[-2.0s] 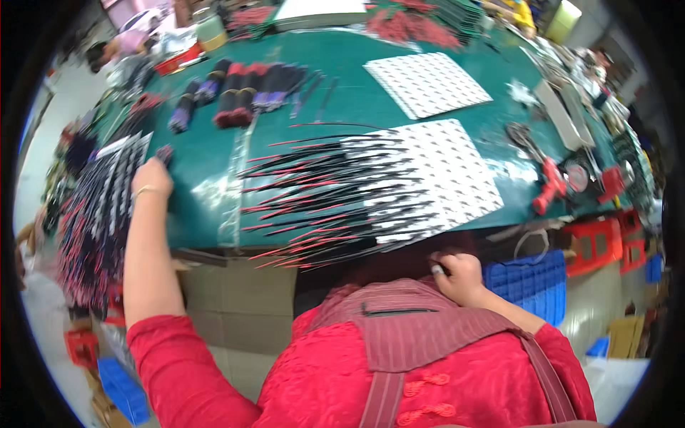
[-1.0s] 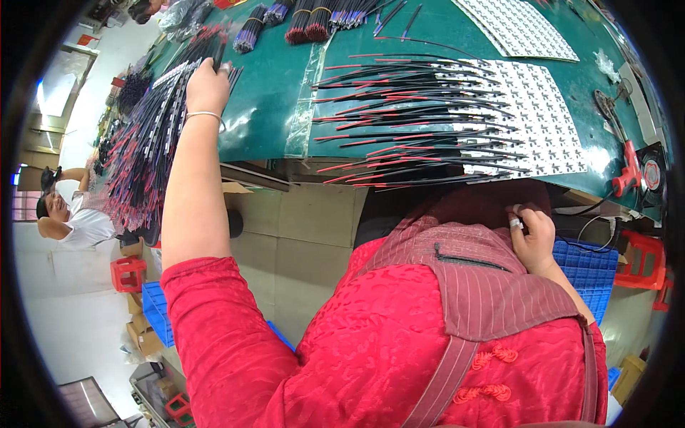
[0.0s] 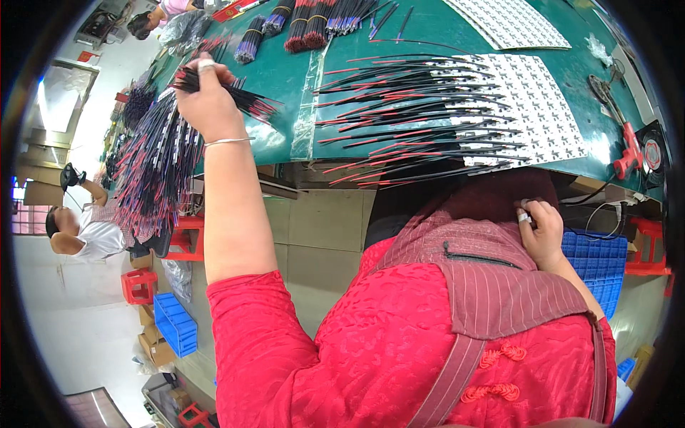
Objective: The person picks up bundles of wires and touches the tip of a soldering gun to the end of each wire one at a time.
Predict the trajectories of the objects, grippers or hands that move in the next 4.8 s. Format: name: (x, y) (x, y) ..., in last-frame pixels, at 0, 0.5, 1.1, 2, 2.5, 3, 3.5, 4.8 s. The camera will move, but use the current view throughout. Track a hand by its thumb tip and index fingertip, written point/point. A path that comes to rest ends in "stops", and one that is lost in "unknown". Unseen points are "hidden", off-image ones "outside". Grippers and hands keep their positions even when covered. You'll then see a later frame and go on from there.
bundle of black wires with red tips: (227, 92) (228, 90) (234, 80) (256, 68) (439, 114) (472, 140) (464, 128) (481, 71)
red soldering gun: (630, 148) (630, 148) (630, 148) (633, 150) (634, 147) (635, 152) (620, 124) (590, 100)
left hand: (204, 58)/(206, 58) (203, 53)/(204, 53) (223, 50)/(227, 36) (269, 46)/(270, 33) (420, 103)/(457, 93) (463, 134)/(496, 127) (450, 119)/(488, 112) (466, 64)/(494, 59)
right hand: (523, 212)/(522, 208) (523, 213)/(523, 207) (612, 190)/(615, 177) (626, 151)/(633, 170) (633, 145)/(632, 152) (629, 173)/(621, 160) (616, 147)/(604, 131) (584, 122)/(578, 107)

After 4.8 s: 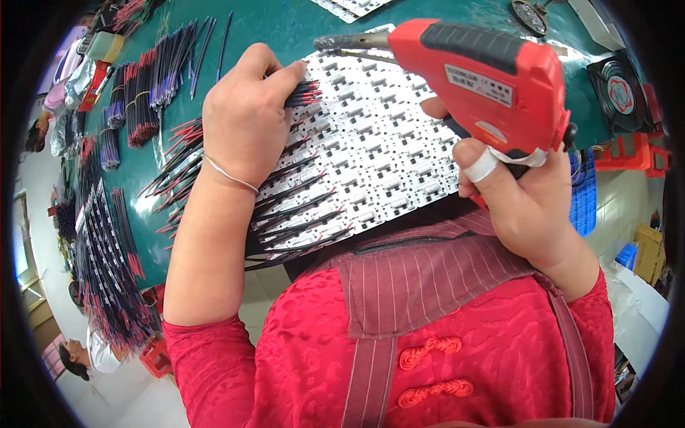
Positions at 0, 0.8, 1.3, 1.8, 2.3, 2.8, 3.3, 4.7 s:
bundle of black wires with red tips: (291, 96) (294, 98) (296, 96) (296, 95) (292, 97) (273, 88) (274, 90) (287, 109)
red soldering gun: (484, 86) (441, 76) (435, 74) (433, 75) (462, 68) (456, 75) (447, 76) (504, 92)
left hand: (269, 96)/(303, 67) (267, 95)/(301, 66) (278, 85)/(300, 71) (269, 93)/(301, 66) (270, 92)/(300, 68) (259, 84)/(294, 64) (255, 87)/(294, 65) (259, 108)/(303, 45)
right hand: (464, 146)/(454, 109) (433, 138)/(427, 92) (428, 133)/(422, 85) (425, 133)/(423, 90) (449, 122)/(437, 88) (442, 128)/(436, 98) (435, 128)/(433, 101) (472, 145)/(465, 106)

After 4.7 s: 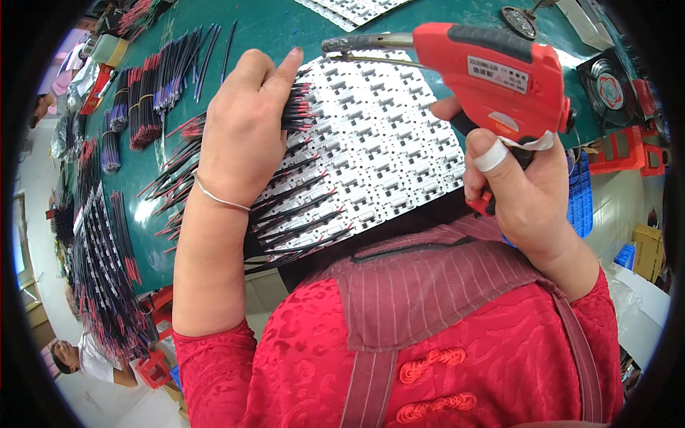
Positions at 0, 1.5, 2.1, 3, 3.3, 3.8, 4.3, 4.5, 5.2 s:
red soldering gun: (495, 81) (477, 106) (461, 104) (479, 94) (481, 98) (469, 100) (461, 105) (481, 98) (502, 109)
left hand: (264, 110)/(308, 50) (283, 103)/(304, 86) (286, 104)/(306, 91) (287, 107)/(307, 89) (272, 108)/(306, 81) (275, 103)/(304, 85) (269, 104)/(305, 82) (268, 104)/(307, 82) (278, 111)/(307, 52)
right hand: (468, 136)/(460, 101) (452, 164)/(450, 125) (442, 160)/(438, 119) (460, 148)/(450, 119) (456, 153)/(451, 120) (453, 152)/(443, 129) (443, 160)/(441, 125) (459, 152)/(449, 120) (479, 163)/(468, 133)

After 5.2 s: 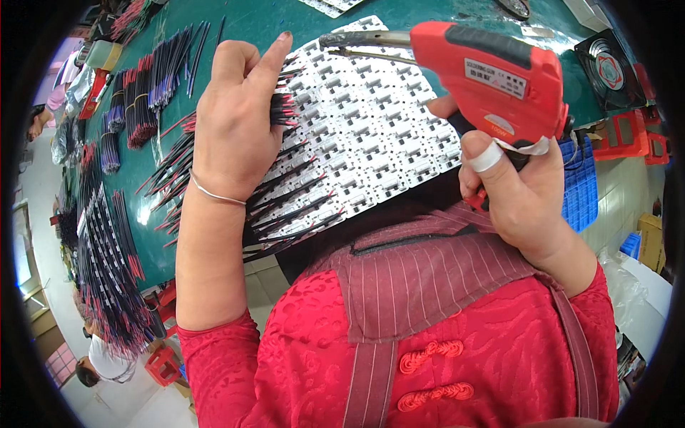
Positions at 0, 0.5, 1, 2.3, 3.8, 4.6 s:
bundle of black wires with red tips: (277, 110) (279, 114) (289, 116) (296, 112) (294, 112) (284, 108)
red soldering gun: (492, 81) (488, 88) (483, 94) (470, 95) (475, 87) (475, 102)
left hand: (267, 100)/(290, 39) (253, 108)/(296, 70) (266, 110)/(293, 84) (272, 109)/(300, 85) (270, 112)/(298, 88) (263, 112)/(298, 84)
right hand: (470, 138)/(458, 109) (464, 143)/(458, 103) (460, 150)/(455, 107) (455, 150)/(443, 110) (452, 149)/(445, 110) (453, 158)/(447, 118)

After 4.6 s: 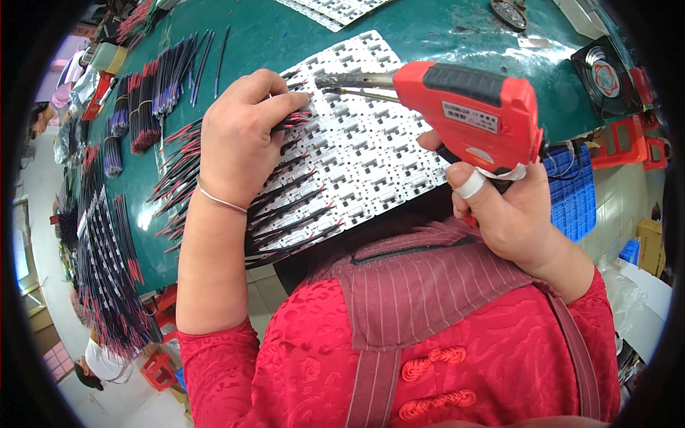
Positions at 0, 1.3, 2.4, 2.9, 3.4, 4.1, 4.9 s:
bundle of black wires with red tips: (287, 120) hidden (282, 118) (285, 120) (276, 134) (293, 150) (289, 150)
red soldering gun: (471, 116) (469, 111) (465, 116) (473, 115) (486, 123) (492, 133) (487, 139)
right hand: (450, 171)/(444, 132) (449, 166)/(439, 127) (441, 174)/(441, 139) (447, 174)/(445, 136) (460, 180)/(456, 138) (466, 189)/(459, 149) (457, 198)/(454, 151)

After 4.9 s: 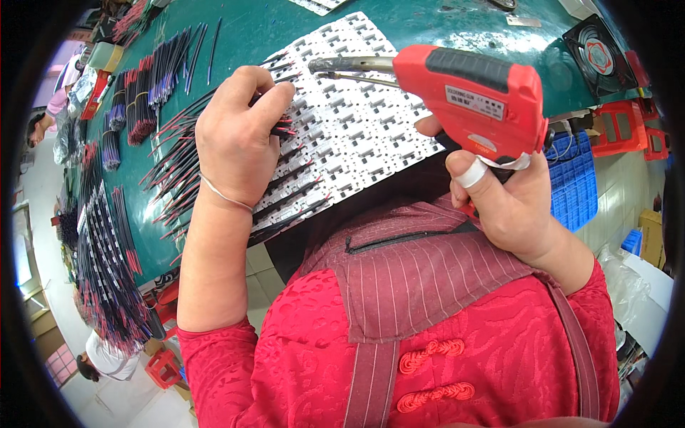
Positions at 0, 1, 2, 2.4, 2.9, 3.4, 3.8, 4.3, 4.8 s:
bundle of black wires with red tips: (278, 127) (290, 129) (285, 126) (271, 118) (270, 121) (270, 123) (264, 131) (292, 144) (287, 148)
red soldering gun: (473, 102) (457, 103) (472, 101) (463, 105) (458, 107) (475, 101) (480, 106) (489, 116) (483, 123)
right hand: (447, 163)/(441, 116) (436, 161)/(431, 125) (445, 162)/(443, 119) (443, 166)/(439, 134) (438, 168)/(437, 139) (457, 156)/(443, 125) (456, 167)/(451, 123) (468, 170)/(456, 143) (455, 185)/(450, 142)

